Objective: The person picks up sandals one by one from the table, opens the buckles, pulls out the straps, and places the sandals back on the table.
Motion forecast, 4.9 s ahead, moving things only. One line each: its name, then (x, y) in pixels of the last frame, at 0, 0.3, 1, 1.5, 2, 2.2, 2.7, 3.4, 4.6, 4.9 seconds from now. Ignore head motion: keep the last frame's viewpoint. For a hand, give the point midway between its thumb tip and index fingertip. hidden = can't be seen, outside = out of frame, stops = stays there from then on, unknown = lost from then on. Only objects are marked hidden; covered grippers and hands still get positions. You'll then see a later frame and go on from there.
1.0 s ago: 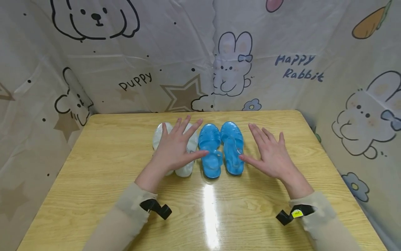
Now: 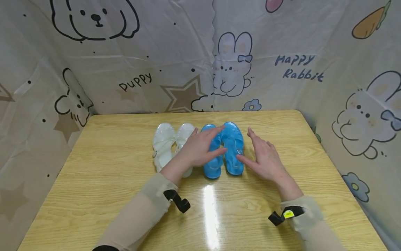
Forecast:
left hand: (225, 137) (229, 139) (235, 142) (234, 149) (237, 153) (239, 154) stops
right hand: (242, 141) (241, 141) (235, 148) (234, 152) (235, 154) (237, 154) (242, 153) stops

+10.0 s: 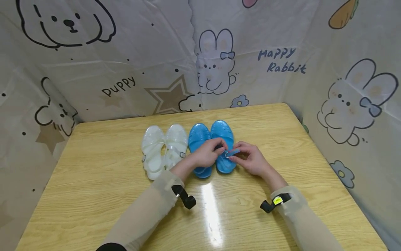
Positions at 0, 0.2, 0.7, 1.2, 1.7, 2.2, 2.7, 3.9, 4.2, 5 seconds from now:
left hand: (225, 148) (223, 148) (222, 150) (219, 150) (224, 147) (223, 150) (222, 150) (221, 149) (222, 149) (217, 144)

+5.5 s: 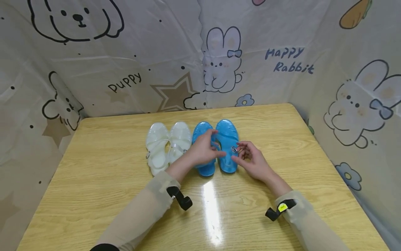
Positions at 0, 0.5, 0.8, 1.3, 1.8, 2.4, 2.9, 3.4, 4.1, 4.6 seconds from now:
blue jelly sandal: (228, 146) (229, 146) (232, 146) (239, 143) (249, 140) (257, 136) stops
left hand: (221, 140) (225, 151) (230, 154) (236, 149) (244, 145) (252, 138) (247, 134) (222, 132) (197, 146) (198, 148)
right hand: (234, 150) (234, 153) (239, 151) (246, 148) (256, 143) (265, 139) (259, 138) (241, 139) (219, 144) (207, 145)

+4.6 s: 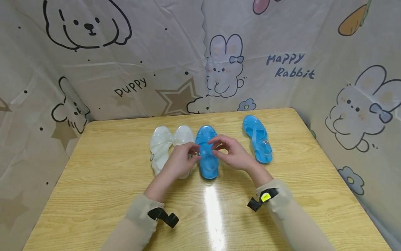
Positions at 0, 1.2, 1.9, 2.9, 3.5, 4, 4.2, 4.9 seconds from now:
right hand: (210, 147) (204, 156) (203, 158) (205, 157) (204, 156) (205, 156) (206, 155) (209, 151)

